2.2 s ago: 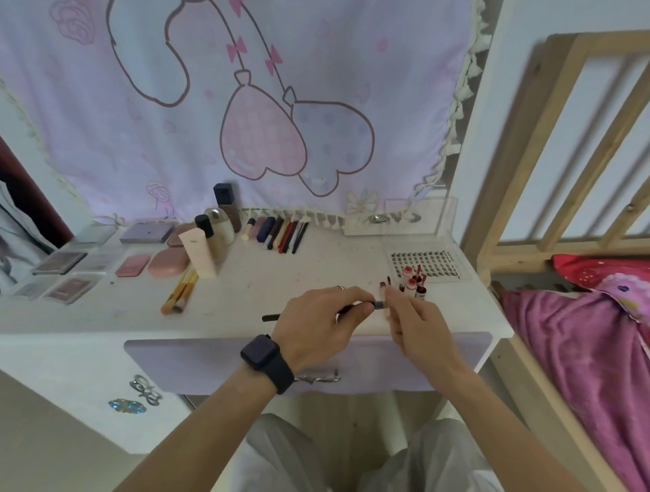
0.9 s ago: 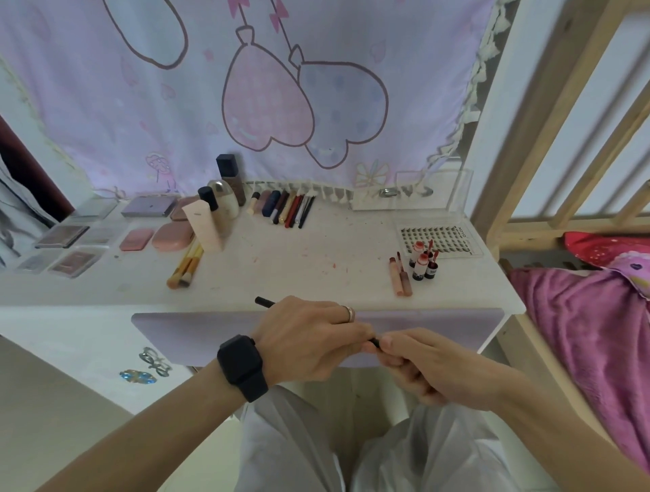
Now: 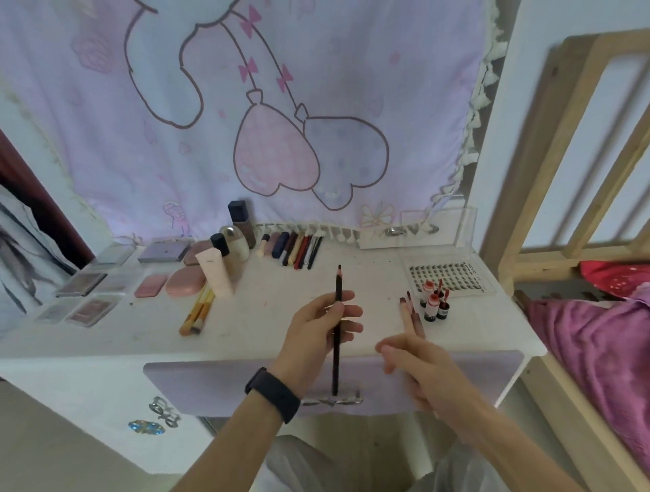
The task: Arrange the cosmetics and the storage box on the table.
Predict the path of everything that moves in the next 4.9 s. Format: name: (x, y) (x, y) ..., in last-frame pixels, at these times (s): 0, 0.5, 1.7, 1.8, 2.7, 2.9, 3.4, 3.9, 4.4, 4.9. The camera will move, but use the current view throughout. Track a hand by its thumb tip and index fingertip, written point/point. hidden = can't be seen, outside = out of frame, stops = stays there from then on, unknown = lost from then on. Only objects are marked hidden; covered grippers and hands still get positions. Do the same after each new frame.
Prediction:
black wooden eyebrow pencil: (337, 331) (343, 301) (351, 264) stops
left hand: (339, 304)/(353, 296) (344, 287)/(353, 285) (359, 259)/(348, 260) (360, 262)/(350, 261) (360, 321)/(346, 315) (349, 318)/(338, 310) (332, 270)/(337, 262) (342, 285)/(340, 273) (339, 276)/(348, 271) (348, 282)/(350, 274)
right hand: (382, 348)/(376, 350) (360, 344)/(357, 365) (351, 306)/(349, 308) (351, 307)/(348, 307) (394, 265)/(362, 276) (377, 268)/(353, 280) (338, 329)/(339, 325) (358, 295)/(362, 277) (357, 282)/(359, 284) (358, 279)/(356, 279)

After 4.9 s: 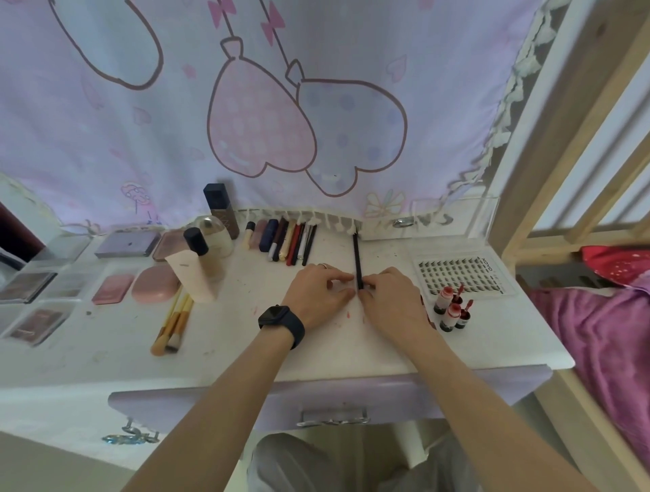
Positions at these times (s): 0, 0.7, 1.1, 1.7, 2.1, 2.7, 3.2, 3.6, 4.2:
white and silver mascara tube: (303, 243) (303, 243) (303, 243) (303, 243) (305, 236) (349, 327) (412, 381) (403, 382) (414, 386)
mascara wand with white handle: hidden hidden hidden hidden hidden (388, 325) (440, 384) (450, 388) (464, 398)
left hand: (352, 287)/(353, 276) (354, 286)/(353, 274) (305, 259)/(301, 248) (307, 251)/(294, 254) (300, 249)/(286, 256) (336, 332)/(333, 324) (417, 368)/(391, 399) (415, 384)/(421, 380) (425, 389)/(433, 378)
right hand: (364, 284)/(361, 282) (367, 286)/(368, 289) (345, 346)/(346, 331) (346, 345)/(347, 335) (346, 345)/(348, 336) (397, 298)/(404, 344) (445, 355)/(458, 404) (451, 391)/(447, 390) (478, 380)/(457, 387)

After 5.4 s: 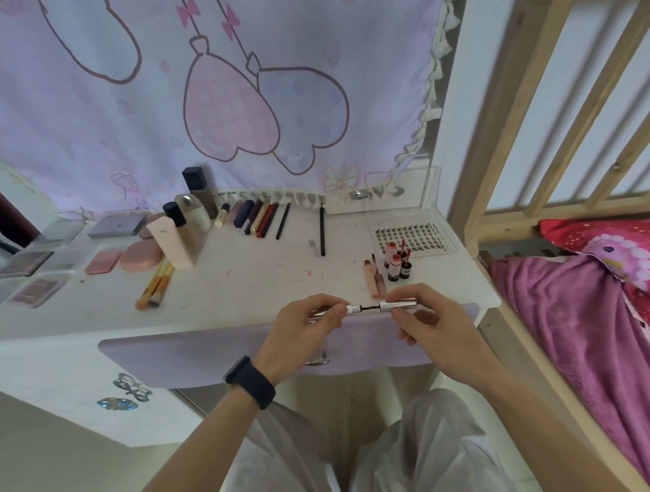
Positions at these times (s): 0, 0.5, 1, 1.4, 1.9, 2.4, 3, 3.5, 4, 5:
white and silver mascara tube: (336, 311) (335, 312) (331, 304) (328, 292) (338, 235) (361, 233) (364, 230) stops
mascara wand with white handle: (389, 305) (386, 310) (383, 303) (389, 296) (441, 261) (452, 252) (448, 254) (440, 243) (394, 233) (357, 236)
left hand: (343, 305)/(349, 308) (338, 299)/(344, 315) (332, 286)/(343, 308) (326, 273)/(338, 296) (333, 234)/(345, 239) (366, 228)/(362, 233) (368, 221)/(364, 224) (391, 214)/(392, 215) (395, 235)/(396, 228) (368, 227)/(350, 241)
right hand: (393, 308)/(387, 299) (390, 313)/(379, 305) (399, 310)/(385, 297) (412, 301)/(400, 286) (447, 273)/(444, 263) (448, 258)/(452, 251) (445, 259)/(451, 249) (448, 248)/(445, 239) (401, 243)/(391, 242) (443, 285)/(446, 275)

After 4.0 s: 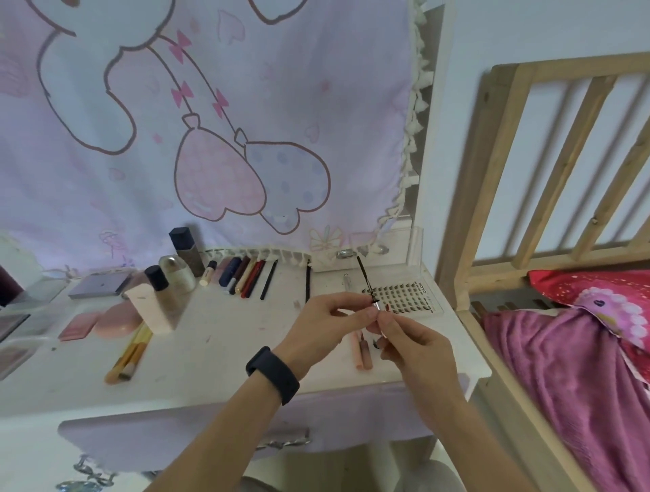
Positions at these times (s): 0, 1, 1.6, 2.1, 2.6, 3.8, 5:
mascara wand with white handle: (376, 301) (344, 294) stops
slim black eyeliner pen: (268, 280) (268, 280) (268, 280) (268, 280) (268, 280) (251, 305) (269, 322)
left hand: (374, 307)/(375, 299) (352, 287)/(335, 301) (354, 306)/(357, 290) (356, 300)/(359, 291) (297, 296)/(304, 288) (242, 323)/(235, 323) (237, 337)/(244, 328)
right hand: (380, 318)/(371, 314) (430, 352)/(434, 340) (431, 352)/(433, 339) (431, 353)/(434, 339) (362, 372)/(361, 359) (291, 302)/(297, 289) (273, 303)/(268, 318)

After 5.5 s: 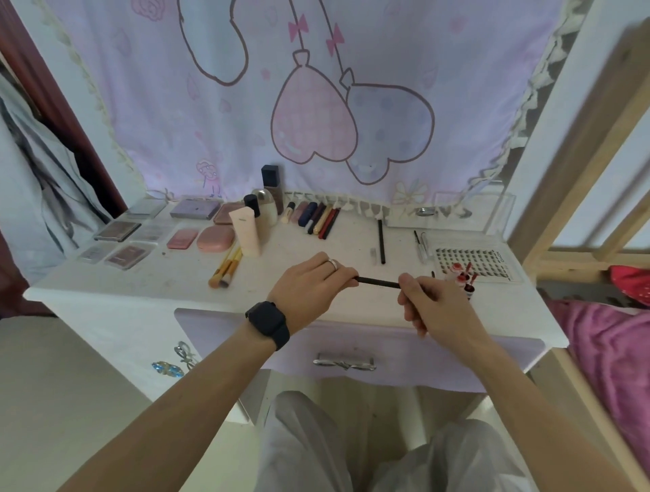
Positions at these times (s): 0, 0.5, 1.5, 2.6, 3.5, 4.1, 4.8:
slim black eyeliner pen: (381, 283) (429, 291) (412, 277) (413, 245) stops
black eyeliner cap: hidden (334, 276) (405, 276) hidden (411, 256) stops
left hand: (352, 279)/(349, 276) (318, 271)/(324, 272) (414, 282)/(414, 284) (422, 241)/(404, 249) (414, 244)/(402, 251) (416, 241)/(408, 249) (339, 276)/(341, 269)
right hand: (403, 273)/(401, 305) (460, 291)/(465, 326) (420, 300)/(402, 319) (495, 316)/(500, 307) (496, 316)/(501, 306) (496, 318)/(501, 307) (394, 318)/(391, 306)

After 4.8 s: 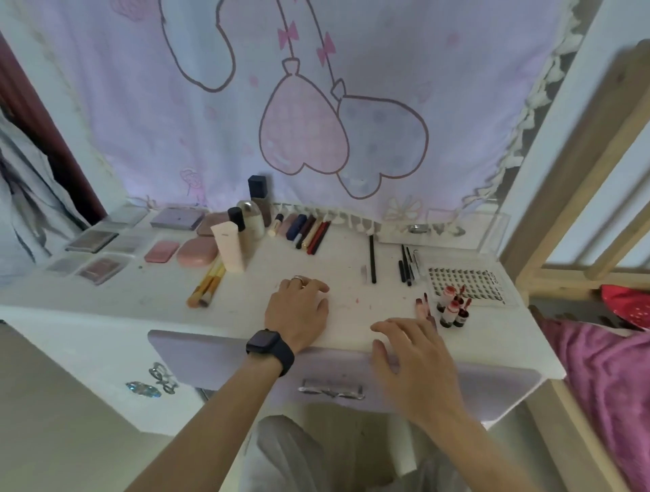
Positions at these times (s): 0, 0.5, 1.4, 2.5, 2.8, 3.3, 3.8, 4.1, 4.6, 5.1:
dark brown makeup pen: (315, 236) (315, 236) (338, 268) (385, 327) (398, 337) (431, 317) (396, 308) (387, 311) (388, 264) (385, 258)
dark brown pen cap: hidden hidden hidden hidden hidden (333, 297) (391, 304) (383, 305) (311, 269) (312, 273)
left hand: (322, 296)/(325, 287) (313, 254)/(307, 244) (315, 281)/(317, 281) (363, 326)/(359, 322) (367, 323)/(354, 323) (335, 303)/(344, 308) (399, 311)/(404, 313) (391, 313)/(393, 316) (314, 270)/(311, 270) (316, 273)/(313, 273)
right hand: (379, 344)/(376, 330) (341, 324)/(342, 311) (341, 322)/(342, 310) (412, 316)/(424, 356) (433, 331)/(462, 376) (466, 332)/(472, 380) (401, 332)/(385, 366) (383, 340)/(377, 336) (392, 285)/(392, 294) (389, 266)/(392, 278)

